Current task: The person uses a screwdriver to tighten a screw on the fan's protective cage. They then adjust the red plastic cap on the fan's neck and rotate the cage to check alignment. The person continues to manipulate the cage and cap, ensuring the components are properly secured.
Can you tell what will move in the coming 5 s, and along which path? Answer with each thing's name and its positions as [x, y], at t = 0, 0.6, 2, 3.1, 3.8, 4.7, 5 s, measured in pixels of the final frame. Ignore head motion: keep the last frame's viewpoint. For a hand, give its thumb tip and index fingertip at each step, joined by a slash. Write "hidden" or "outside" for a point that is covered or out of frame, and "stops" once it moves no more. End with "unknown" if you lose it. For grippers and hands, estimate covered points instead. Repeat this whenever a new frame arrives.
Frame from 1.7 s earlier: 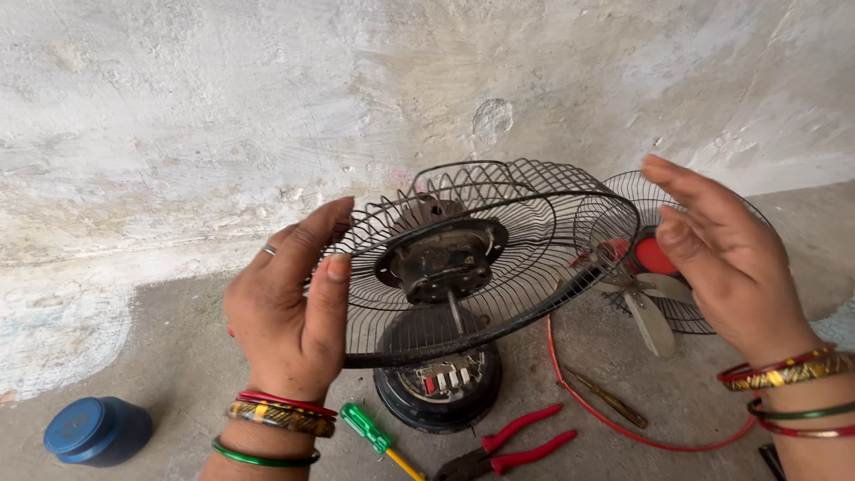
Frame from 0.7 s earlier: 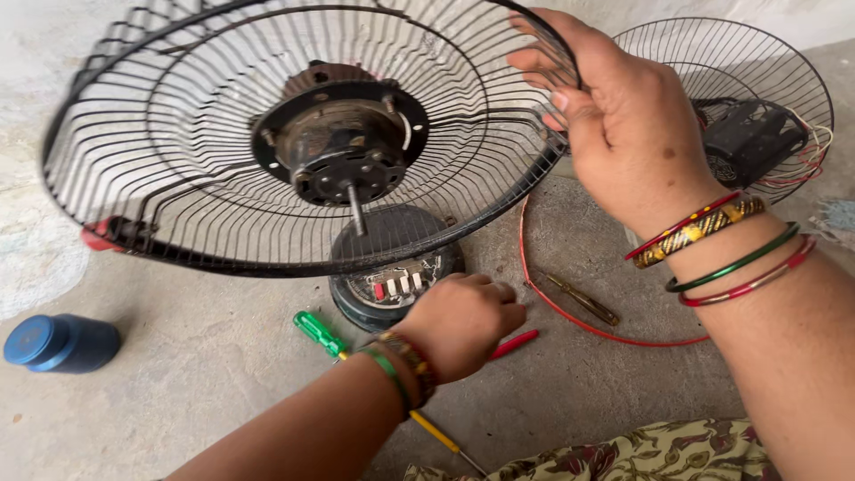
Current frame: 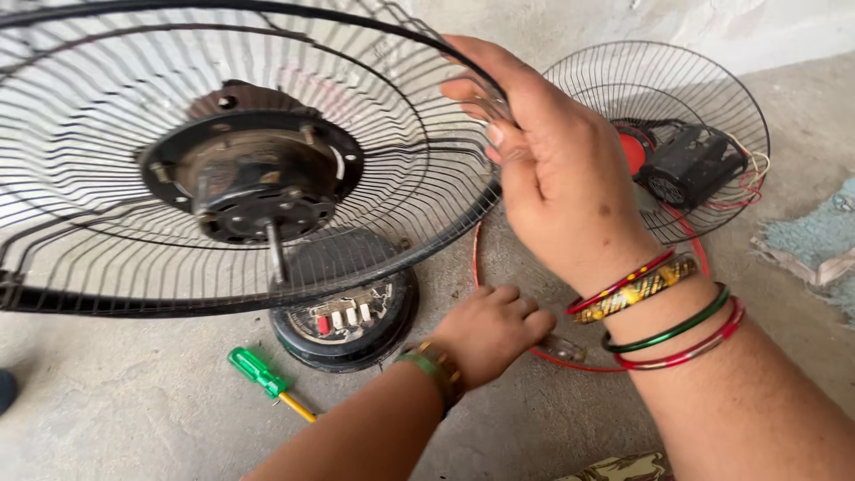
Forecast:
black table fan with wire cage: [254, 174] [348, 180] [315, 182] [315, 184] [317, 185] [311, 184] [298, 181]
small translucent yellow screwdriver: [554, 347] [493, 200] [453, 198] [454, 201] [473, 196] [503, 184] [491, 185]
left hand: [521, 336]/[541, 320] [529, 216]/[533, 192] [448, 198]/[460, 178] [454, 204]/[466, 185] [483, 200]/[485, 175] [477, 201]/[489, 174] [486, 195]/[479, 177]
right hand: [509, 124]/[463, 36] [577, 146]/[560, 58] [550, 173]/[526, 118] [546, 175]/[524, 121] [549, 177]/[527, 120] [543, 178]/[517, 119] [533, 181]/[510, 121]

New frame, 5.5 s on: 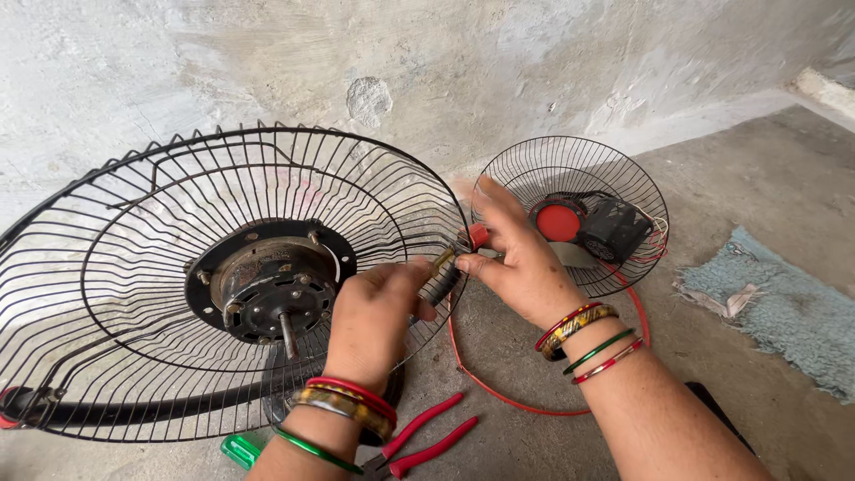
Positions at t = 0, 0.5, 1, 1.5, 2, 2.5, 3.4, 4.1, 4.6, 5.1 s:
black table fan with wire cage: [265, 283] [266, 282] [267, 283] [268, 271] [268, 268] [264, 266] [273, 263] [259, 279] [263, 283] [258, 287]
small translucent yellow screwdriver: [438, 267] [436, 263] [432, 272] [437, 259] [441, 256] [438, 254] [352, 285] [300, 90] [311, 91] [303, 101]
left hand: [425, 272]/[425, 270] [427, 272]/[420, 266] [429, 276]/[423, 273] [429, 278]/[428, 252] [429, 276]/[430, 273] [426, 267]/[422, 242] [304, 290]/[328, 235] [307, 104]/[249, 136] [311, 102]/[255, 138] [304, 111]/[254, 142]
right hand: [462, 262]/[468, 181] [469, 258]/[530, 159] [467, 264]/[456, 226] [470, 258]/[458, 223] [465, 258]/[453, 222] [463, 257]/[450, 222] [463, 253]/[451, 219] [494, 228]/[477, 216] [489, 226]/[479, 230] [492, 228]/[478, 230]

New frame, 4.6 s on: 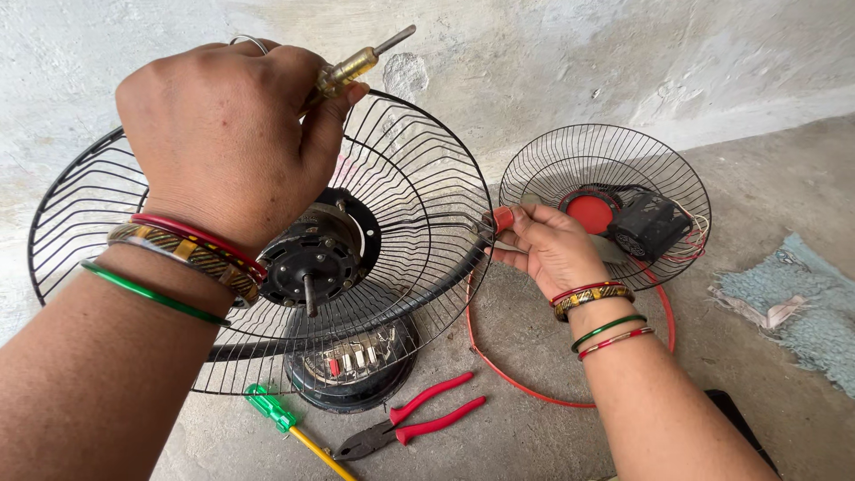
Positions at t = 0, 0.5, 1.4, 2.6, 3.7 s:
black table fan with wire cage: [297, 251] [292, 255] [278, 263] [293, 257] [296, 228]
small translucent yellow screwdriver: [350, 68] [342, 78] [371, 85] [481, 172] [558, 253]
red plastic cap: [502, 218] [495, 222] hidden hidden [513, 199]
left hand: [349, 80]/[296, 113] [342, 88]/[294, 116] [337, 109]/[314, 55] [350, 145]/[340, 85] outside/[115, 250]
right hand: [517, 212]/[507, 215] [520, 214]/[505, 215] [351, 109]/[354, 78] [448, 168]/[459, 122] [526, 229]/[514, 186]

